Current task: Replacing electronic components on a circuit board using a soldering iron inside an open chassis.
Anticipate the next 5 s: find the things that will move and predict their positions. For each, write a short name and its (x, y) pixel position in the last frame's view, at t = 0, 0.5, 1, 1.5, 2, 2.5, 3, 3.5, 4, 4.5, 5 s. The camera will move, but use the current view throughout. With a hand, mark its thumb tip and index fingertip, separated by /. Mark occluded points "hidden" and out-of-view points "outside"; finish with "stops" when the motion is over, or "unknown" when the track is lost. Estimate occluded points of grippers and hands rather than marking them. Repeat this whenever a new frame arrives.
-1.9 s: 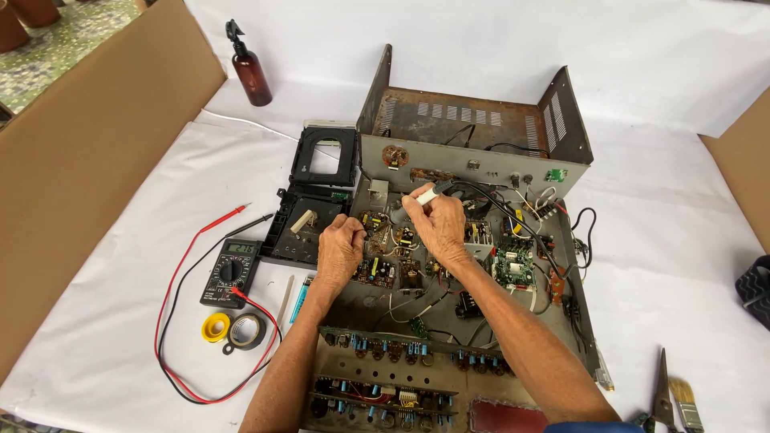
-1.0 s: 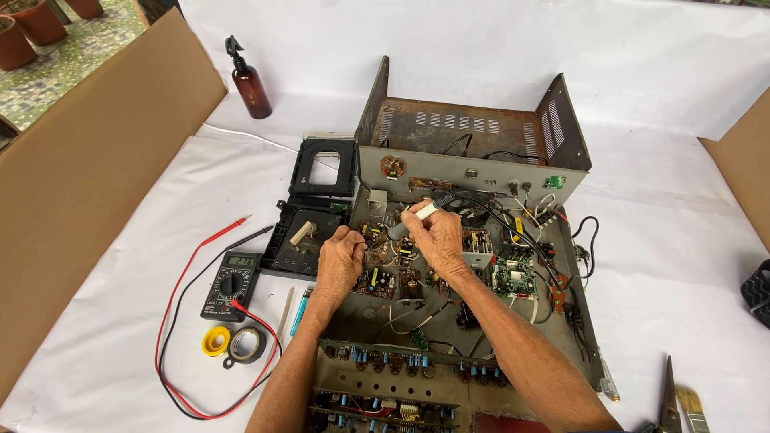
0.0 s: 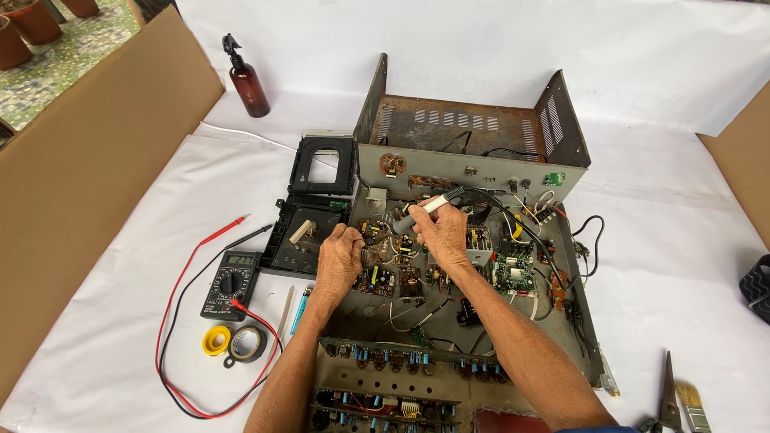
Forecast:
white and grey soldering iron: (420, 213) (419, 214) (420, 214) (418, 216) (417, 216) (413, 218) (411, 222) stops
right hand: (413, 207)/(415, 212) (412, 209)/(414, 213) (411, 210)/(416, 214) (409, 212)/(411, 214) (408, 212)/(411, 215) (406, 216)/(409, 217) (401, 221)/(404, 219) stops

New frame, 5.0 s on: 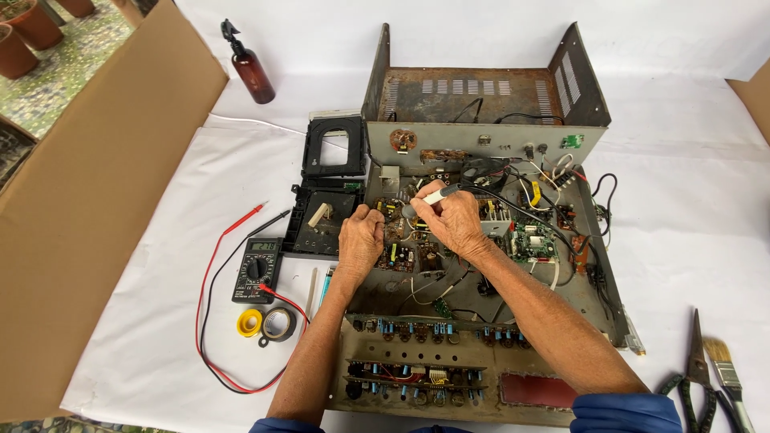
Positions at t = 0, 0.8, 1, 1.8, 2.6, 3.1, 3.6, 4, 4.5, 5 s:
white and grey soldering iron: (426, 202) (420, 206) (421, 203) (421, 204) (421, 202) (419, 206) (431, 243) (436, 270) (431, 274) (431, 276)
right hand: (416, 201)/(418, 199) (410, 207)/(412, 203) (412, 203)/(416, 199) (411, 206)/(414, 203) (411, 202)/(414, 198) (407, 207)/(411, 205) (419, 246)/(428, 247) (430, 275)/(425, 265) (423, 279)/(418, 267) (420, 272)/(422, 264)

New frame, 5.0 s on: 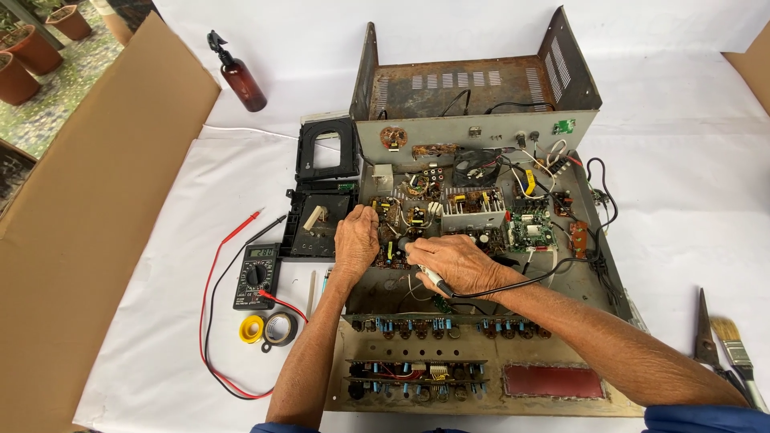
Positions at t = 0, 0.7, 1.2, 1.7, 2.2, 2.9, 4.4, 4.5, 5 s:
white and grey soldering iron: (427, 272) (409, 224) (414, 222) (424, 217) (423, 219) (419, 229) (425, 248) stops
right hand: (415, 269)/(417, 260) (397, 232)/(394, 225) (392, 219)/(393, 213) (403, 215)/(401, 212) (405, 216)/(401, 213) (401, 227)/(401, 224) (412, 248)/(408, 242) stops

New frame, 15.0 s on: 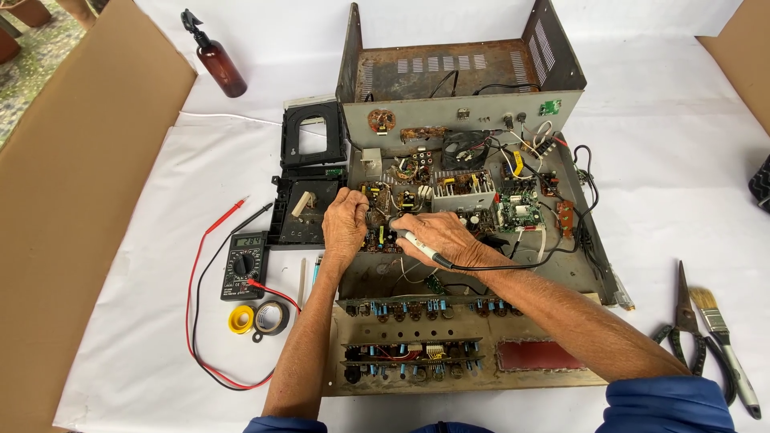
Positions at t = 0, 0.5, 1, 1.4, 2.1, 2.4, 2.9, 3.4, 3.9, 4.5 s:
white and grey soldering iron: (415, 242) (414, 241) (415, 236) (419, 239) (418, 238) (417, 241) (416, 245) (420, 239) (419, 237) (424, 225)
left hand: (359, 202)/(364, 209) (362, 205)/(364, 213) (362, 210)/(363, 213) (377, 205)/(377, 209) (364, 235)/(362, 242) (365, 237)/(361, 243) (372, 240)/(367, 249) (373, 244)/(368, 251) (373, 247)/(370, 254) (365, 243)/(364, 249)
right hand: (393, 238)/(407, 229) (391, 243)/(405, 236) (400, 238)/(401, 224) (403, 238)/(406, 227) (404, 239)/(405, 228) (402, 241)/(404, 230) (396, 240)/(408, 235) (403, 241)/(401, 229) (403, 238)/(402, 226) (406, 226)/(402, 213)

